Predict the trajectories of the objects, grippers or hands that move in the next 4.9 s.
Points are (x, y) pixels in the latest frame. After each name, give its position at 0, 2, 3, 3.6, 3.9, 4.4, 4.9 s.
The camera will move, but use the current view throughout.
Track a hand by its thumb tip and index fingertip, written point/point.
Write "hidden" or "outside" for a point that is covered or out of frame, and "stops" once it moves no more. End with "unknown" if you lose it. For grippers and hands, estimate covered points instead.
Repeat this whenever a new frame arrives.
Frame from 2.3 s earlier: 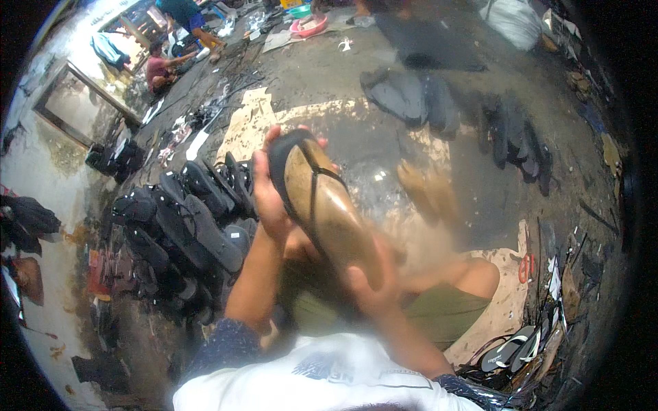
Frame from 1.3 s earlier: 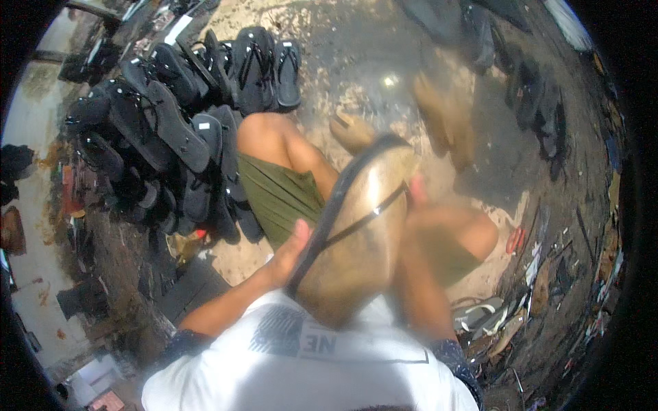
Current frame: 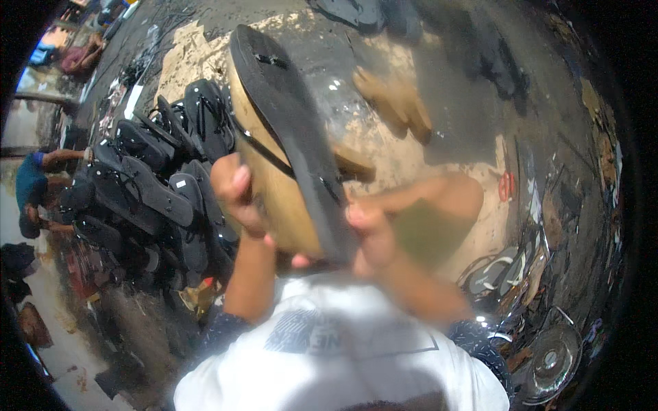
wooden shoe last: (269, 180) (361, 105) (349, 103) stops
bunch of black flip-flops: (386, 14) (386, 14) (386, 19) (493, 132) (480, 143) stops
black flip-flop: outside outside outside outside outside outside (412, 52)
bunch of black flip-flops: (357, 2) (357, 2) (357, 2) (357, 2) (357, 2) (373, 2) (467, 66)
left hand: (244, 172)/(279, 121) (70, 249)/(65, 236) (372, 11)/(338, 15) (361, 30)/(356, 32) (325, 0)/outside outside (382, 64)/(381, 47)
right hand: (346, 206)/(306, 178) (375, 123)/(389, 118) (400, 26)/(417, 27) (524, 126)/(527, 128) (424, 9)/(432, 12) (371, 8)/outside (491, 96)/(501, 64)

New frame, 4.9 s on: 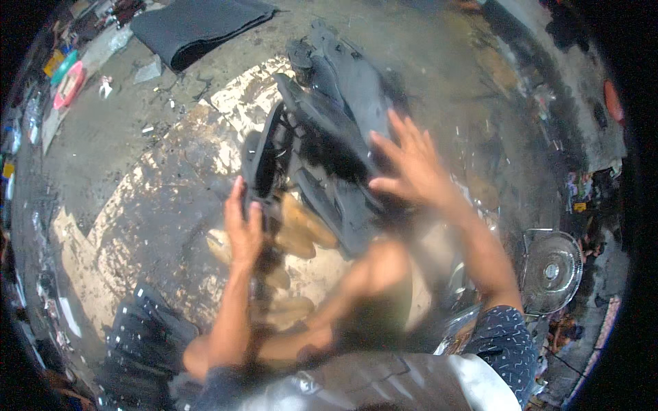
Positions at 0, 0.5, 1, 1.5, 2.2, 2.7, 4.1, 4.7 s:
wooden shoe last: (306, 219) (306, 219) (306, 219) (306, 219) (306, 219) (306, 219) (302, 223) (248, 395)
black flip-flop: hidden (302, 216) (300, 327) (308, 371) (304, 380) (306, 379) (201, 352) (169, 365)
black flip-flop: (264, 152) (240, 224) (256, 170) stops
bunch of black flip-flops: (329, 128) (342, 157) stops
left hand: (244, 202)/(231, 181) (257, 306)/(250, 290) (285, 357)/(272, 340) (301, 363)/(291, 358) (290, 373)/(286, 370) (296, 376)/(291, 374) (209, 371)/(188, 359) (220, 386)/(186, 378)
right hand: (377, 175)/(375, 126) (306, 252)/(307, 224) (310, 301)/(302, 278) (294, 363)/(283, 340) (308, 373)/(299, 375) (312, 368)/(311, 366) (319, 215)/(316, 201) (285, 397)/(274, 367)

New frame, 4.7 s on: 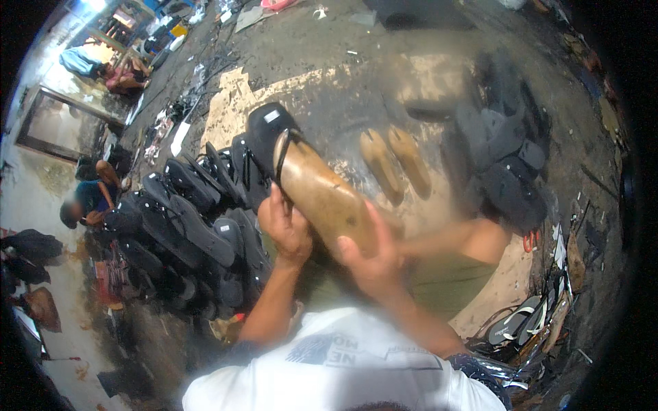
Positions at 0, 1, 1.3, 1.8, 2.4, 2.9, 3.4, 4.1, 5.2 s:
wooden shoe last: (327, 200) (320, 182) (335, 207) (362, 271) (345, 281) (316, 239) (314, 205) (313, 175) (349, 156)
black flip-flop: (280, 154) (307, 168) (334, 198) (342, 252) (322, 268) (343, 223) (337, 193) (281, 165) (194, 178)
left hand: (296, 205)/(276, 179) (307, 191)/(280, 158) (360, 241)/(315, 197) (337, 299)/(338, 255) (305, 306)/(322, 307) (296, 268)/(297, 211) (339, 230)/(322, 200) (267, 154)/(285, 155) (331, 168)/(335, 150)
right hand: (342, 247)/(364, 206) (330, 243)/(352, 210) (355, 205)/(360, 174) (394, 210)/(368, 215) (372, 212)/(340, 220) (380, 217)/(345, 218) (362, 243)/(364, 213) (327, 191)/(333, 183) (479, 129)/(495, 125)

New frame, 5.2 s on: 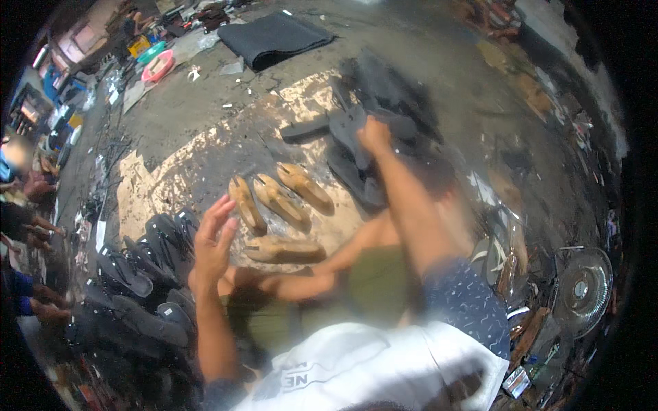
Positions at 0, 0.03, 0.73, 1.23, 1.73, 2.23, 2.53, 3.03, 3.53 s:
wooden shoe last: (247, 203) (247, 203) (247, 203) (247, 203) (241, 208) (228, 249) (223, 259) (221, 264) (226, 247)
black flip-flop: (351, 134) (353, 135) (296, 279) (275, 258) (187, 256) (183, 230) (177, 237) (186, 252) (211, 241)
left hand: (231, 221)/(229, 203) (234, 223)/(233, 205) (292, 274)/(284, 258) (284, 274)/(239, 248) (194, 271)/(191, 262) (196, 261)/(183, 250) (195, 279)/(185, 257) (165, 242)/(143, 205) (226, 254)/(183, 234)
right hand: (362, 127)/(376, 116) (359, 127)/(372, 115) (284, 252)/(280, 242) (274, 244)/(271, 235) (242, 218)/(249, 202) (250, 275)/(256, 239) (258, 291)/(254, 251) (263, 299)/(260, 254) (258, 284)/(263, 249)

